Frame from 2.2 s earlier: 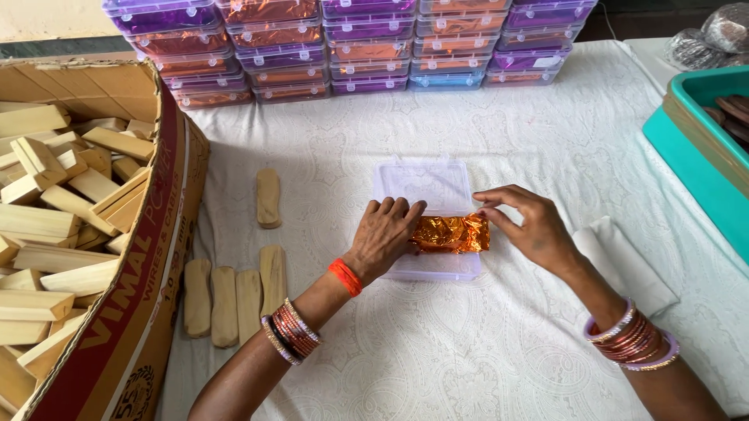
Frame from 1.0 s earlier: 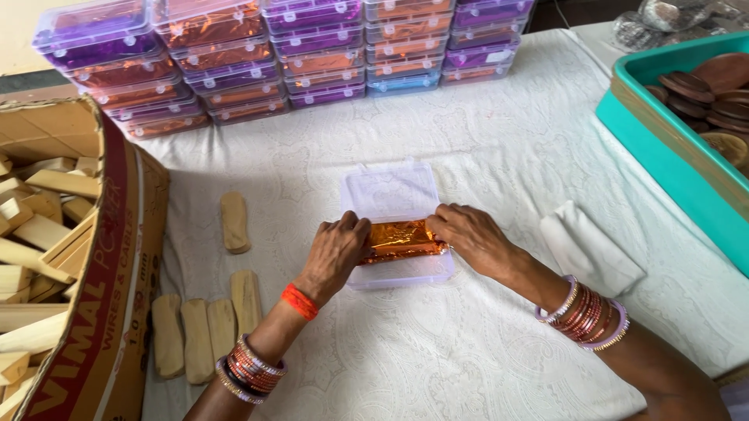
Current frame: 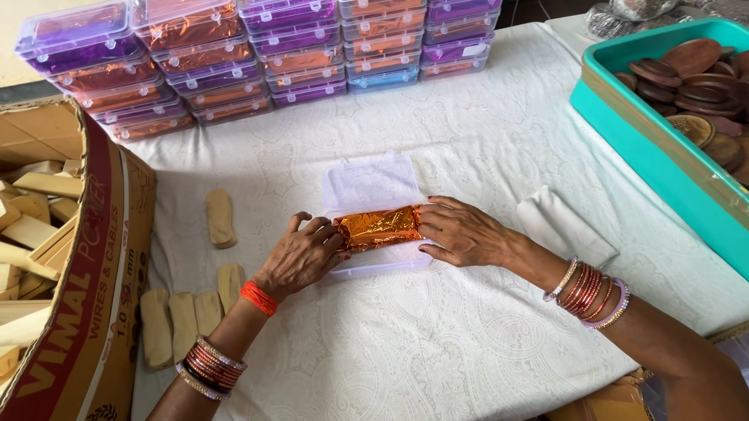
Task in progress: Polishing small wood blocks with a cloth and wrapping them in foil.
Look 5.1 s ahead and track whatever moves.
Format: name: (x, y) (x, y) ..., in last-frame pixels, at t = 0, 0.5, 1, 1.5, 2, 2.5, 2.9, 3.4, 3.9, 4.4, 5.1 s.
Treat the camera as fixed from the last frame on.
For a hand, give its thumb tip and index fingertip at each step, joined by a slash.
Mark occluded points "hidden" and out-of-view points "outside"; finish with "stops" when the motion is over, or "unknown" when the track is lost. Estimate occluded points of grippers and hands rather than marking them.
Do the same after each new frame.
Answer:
orange foil-wrapped block: (379, 228) (383, 229) (383, 226) (379, 234) (373, 229) (374, 222) (427, 129) (471, 89) stops
clear purple plastic box with hinged lid: (378, 239) (378, 239) (378, 239) (378, 236) (372, 240) (373, 231) (426, 135) (470, 96) stops
small pale wood block: (232, 288) (232, 288) (232, 288) (232, 288) (232, 288) (232, 288) (232, 288) (232, 288) (232, 288) (253, 284) (285, 278)
left hand: (349, 255)/(340, 241) (351, 253)/(345, 239) (351, 250)/(341, 237) (323, 207)/(309, 189) (319, 238)/(329, 234) (312, 245)/(304, 220) (312, 242)/(310, 228) (330, 266)/(327, 257) (335, 272)/(330, 256) (258, 275)/(218, 262) (296, 288)/(279, 266)
right hand: (420, 251)/(427, 237) (426, 245)/(430, 237) (420, 216)/(418, 214) (410, 176)/(407, 152) (440, 249)/(407, 240) (410, 253)/(391, 238) (444, 153)/(429, 136) (481, 115)/(482, 108) (348, 187)/(334, 178) (314, 230)/(292, 214) (520, 247)/(530, 192)

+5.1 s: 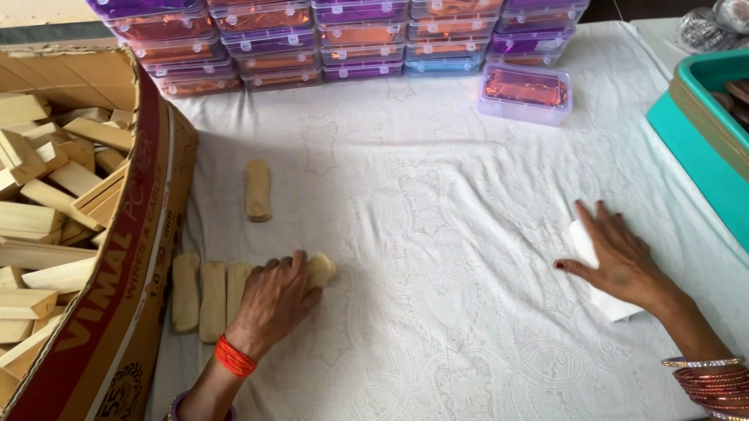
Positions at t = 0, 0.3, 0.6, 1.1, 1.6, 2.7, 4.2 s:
white polishing cloth: (603, 267) (596, 232) (489, 203) (369, 177) (370, 189) (370, 197) (351, 235)
small pale wood block: (307, 278) (358, 253) (397, 218) (394, 226) (396, 227) (390, 229) (377, 215)
left hand: (317, 291)/(301, 266) (365, 241)/(363, 224) (389, 204)/(402, 197) (377, 206)/(400, 213) (381, 214)/(403, 223) (346, 201)/(393, 202) (322, 203)/(377, 188)
right hand: (556, 270)/(573, 211) (590, 257)/(597, 223) (512, 220)/(498, 181) (420, 212)/(372, 190) (414, 212)/(379, 197) (415, 220)/(384, 207) (402, 248)/(370, 243)

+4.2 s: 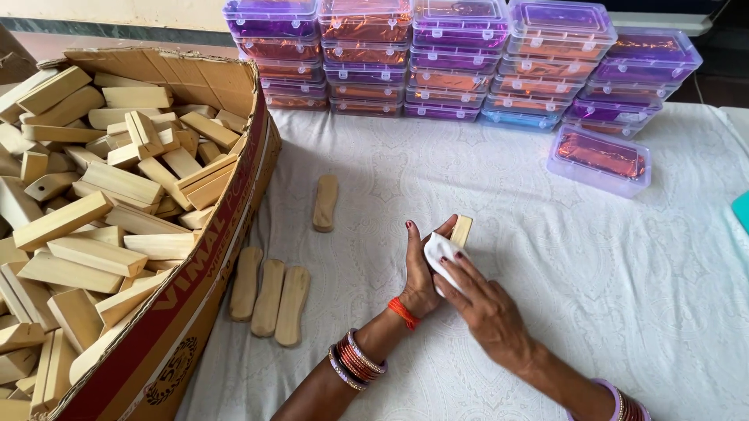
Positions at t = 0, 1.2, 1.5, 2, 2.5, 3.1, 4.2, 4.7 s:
white polishing cloth: (444, 258) (490, 217) (441, 254) (441, 263) (438, 262) (444, 246) (480, 220) (483, 217)
small pale wood block: (454, 247) (471, 266) (450, 251) (449, 247) (442, 245) (450, 251) (461, 261) (460, 265)
left hand: (408, 223)/(455, 222) (435, 233)/(478, 244) (408, 227)/(454, 225) (433, 232)/(466, 236) (429, 233)/(432, 210) (429, 229)/(451, 217) (431, 230)/(468, 230) (428, 232)/(468, 230)
right hand: (470, 284)/(442, 271) (507, 248)/(482, 226) (471, 294)/(432, 276) (474, 297)/(433, 276) (472, 297)/(432, 273) (475, 282)/(442, 260) (494, 261)/(472, 232) (499, 262)/(473, 234)

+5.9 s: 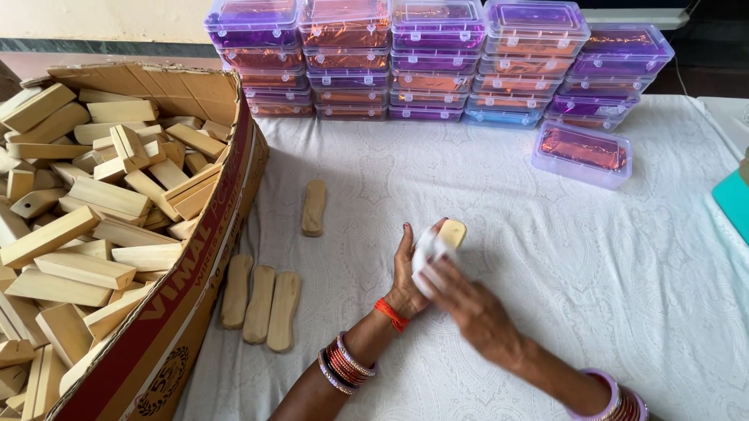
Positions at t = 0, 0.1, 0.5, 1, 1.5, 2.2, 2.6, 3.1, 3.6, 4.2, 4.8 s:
white polishing cloth: (431, 257) (429, 259) (433, 263) (430, 260) (430, 255) (475, 212) (454, 228) (472, 213) (480, 217) (455, 238) (441, 261)
small pale wood block: (442, 251) (442, 250) (442, 251) (437, 247) (439, 246) (449, 260) (442, 260) (446, 262) (447, 263) (440, 269) (446, 258)
left hand: (405, 227)/(446, 224) (402, 229)/(445, 221) (401, 227)/(447, 221) (396, 225)/(440, 218) (400, 222)/(442, 219) (413, 227)/(456, 228) (408, 226)/(452, 228) (410, 230)/(455, 230) (429, 235)/(459, 232) (443, 249)/(459, 232) (430, 236)/(456, 228)
right hand: (462, 289)/(430, 270) (457, 290)/(426, 276) (459, 290)/(429, 274) (459, 284)/(426, 273) (458, 282)/(428, 269) (491, 253)/(462, 232) (479, 257)/(444, 244) (496, 255)/(463, 233) (494, 258)/(467, 230) (475, 283)/(444, 261) (454, 298)/(433, 273)

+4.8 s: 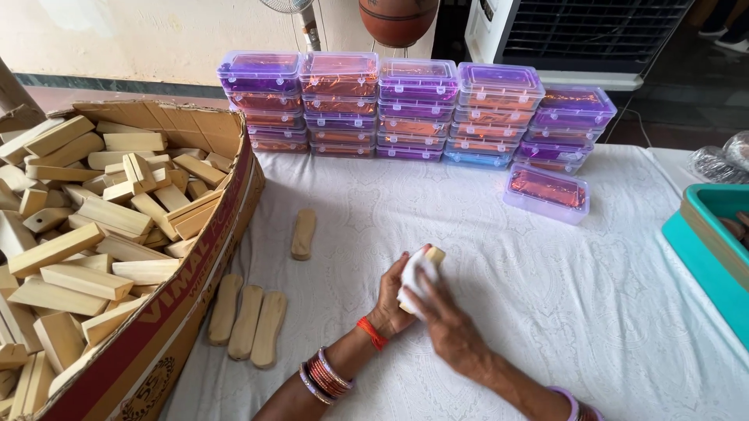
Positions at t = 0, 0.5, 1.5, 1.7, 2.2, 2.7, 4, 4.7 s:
white polishing cloth: (417, 278) (428, 255) (444, 256) (394, 302) (394, 300) (411, 286) (453, 250) (425, 274)
left hand: (408, 255)/(432, 251) (400, 250)/(426, 252) (418, 265)/(436, 269) (404, 257)/(412, 241) (404, 255)/(416, 240) (408, 253)/(423, 242) (425, 270)/(438, 258) (417, 263)/(433, 251)
right hand: (427, 314)/(408, 287) (444, 288)/(419, 262) (457, 291)/(436, 258) (429, 317)/(390, 303) (433, 314)/(393, 296) (442, 312)/(411, 284) (458, 288)/(440, 259) (447, 305)/(422, 280)

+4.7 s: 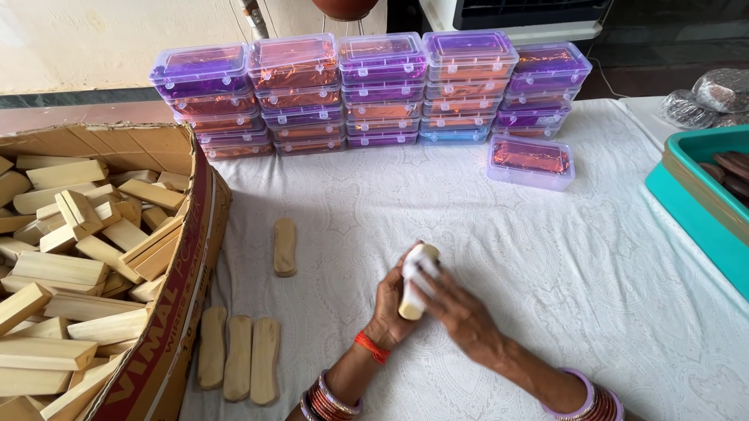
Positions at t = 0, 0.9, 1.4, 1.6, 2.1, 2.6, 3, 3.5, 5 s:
white polishing cloth: (418, 272) (436, 259) (433, 261) (409, 285) (409, 280) (412, 283) (397, 300) (398, 295) (394, 304)
small pale wood block: (418, 282) (428, 298) (426, 298) (416, 273) (412, 276) (412, 270) (404, 266) stops
left hand: (407, 264)/(422, 246) (403, 261)/(427, 265) (402, 262)/(423, 261) (374, 255)/(415, 248) (378, 251)/(413, 245) (399, 258)/(413, 251) (393, 255)/(402, 241) (389, 252)/(411, 242) (391, 257)/(403, 241)
right hand: (445, 299)/(416, 281) (456, 282)/(429, 265) (449, 289)/(428, 267) (436, 303)/(409, 287) (436, 304)/(407, 287) (434, 302)/(407, 289) (423, 312)/(395, 303) (428, 310)/(397, 300) (434, 318)/(390, 311)

